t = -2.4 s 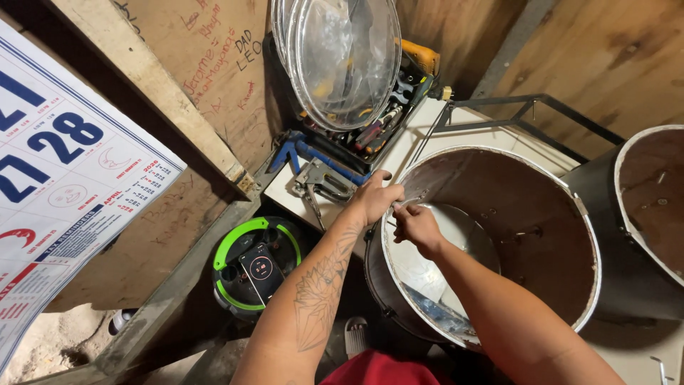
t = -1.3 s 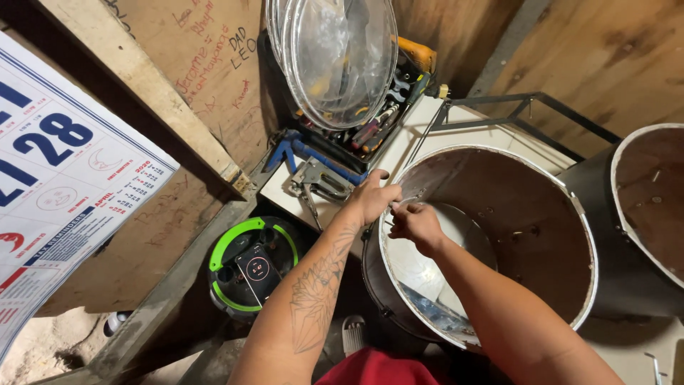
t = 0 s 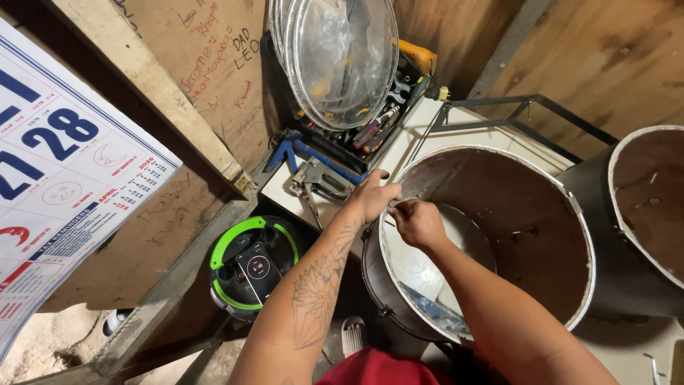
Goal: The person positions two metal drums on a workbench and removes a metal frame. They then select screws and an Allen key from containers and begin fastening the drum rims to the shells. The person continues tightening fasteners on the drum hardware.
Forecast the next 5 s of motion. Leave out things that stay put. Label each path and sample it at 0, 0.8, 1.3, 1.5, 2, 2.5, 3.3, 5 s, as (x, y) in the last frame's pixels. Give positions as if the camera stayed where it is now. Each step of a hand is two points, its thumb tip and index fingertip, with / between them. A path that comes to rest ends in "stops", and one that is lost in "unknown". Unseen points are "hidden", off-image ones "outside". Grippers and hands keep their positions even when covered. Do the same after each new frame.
right hand: (391, 210)/(395, 214) (398, 200)/(392, 219) (393, 215)/(402, 214) (390, 212)/(397, 212) (391, 211)/(395, 213) (391, 203)/(393, 216) (392, 204)/(391, 216) outside

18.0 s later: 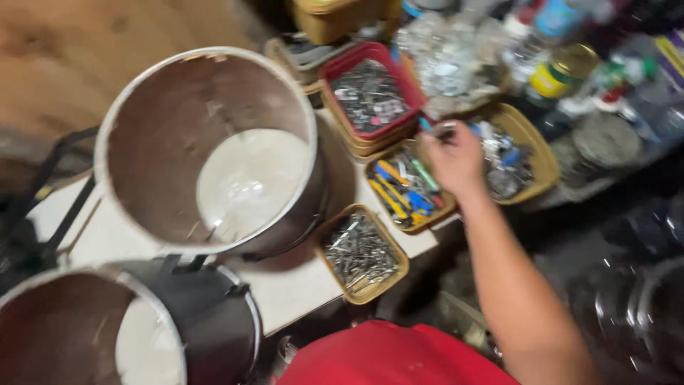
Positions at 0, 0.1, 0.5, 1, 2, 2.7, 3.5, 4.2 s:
small metal wrench: (438, 130) (438, 133) (329, 206) (168, 341) (156, 351) (148, 358) (162, 346) (136, 366)
right hand: (427, 137)/(432, 131) (427, 141)/(437, 130) (331, 215)/(334, 207) (181, 363)/(183, 348) (164, 363)/(165, 354) (153, 374)/(166, 375) (172, 357)/(170, 345) (149, 383)/outside

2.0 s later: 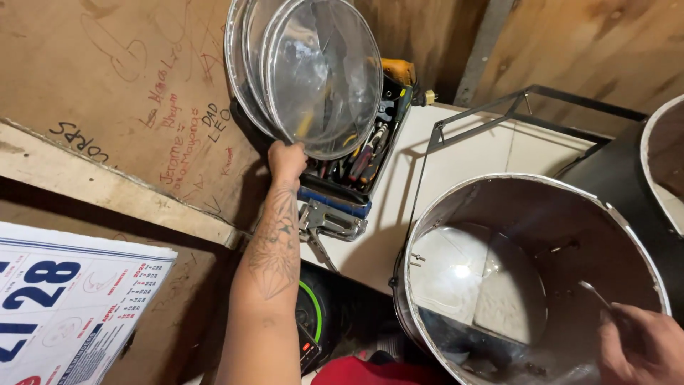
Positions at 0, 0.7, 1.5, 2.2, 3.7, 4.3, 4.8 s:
left hand: (300, 146)/(298, 148) (315, 188)/(316, 181) (329, 181)/(324, 172) (329, 185)/(324, 175) (356, 182)/(350, 174) (334, 183)/(325, 174) (323, 179)/(319, 175)
right hand: (603, 312)/(609, 306) (600, 314)/(593, 321) (602, 312)/(611, 303) (599, 318)/(617, 349) (599, 310)/(608, 298) stops

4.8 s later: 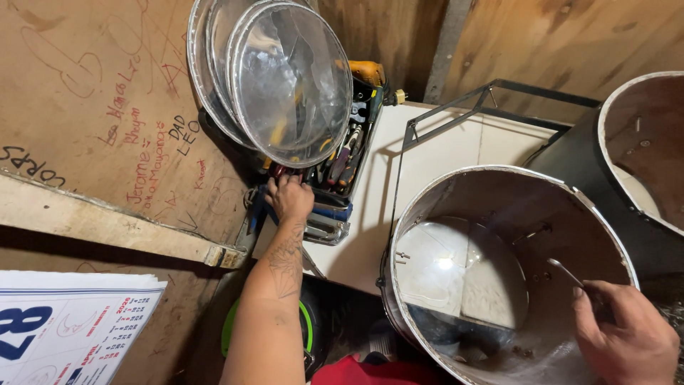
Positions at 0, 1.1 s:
left hand: (304, 186)/(300, 182) (319, 189)/(305, 176)

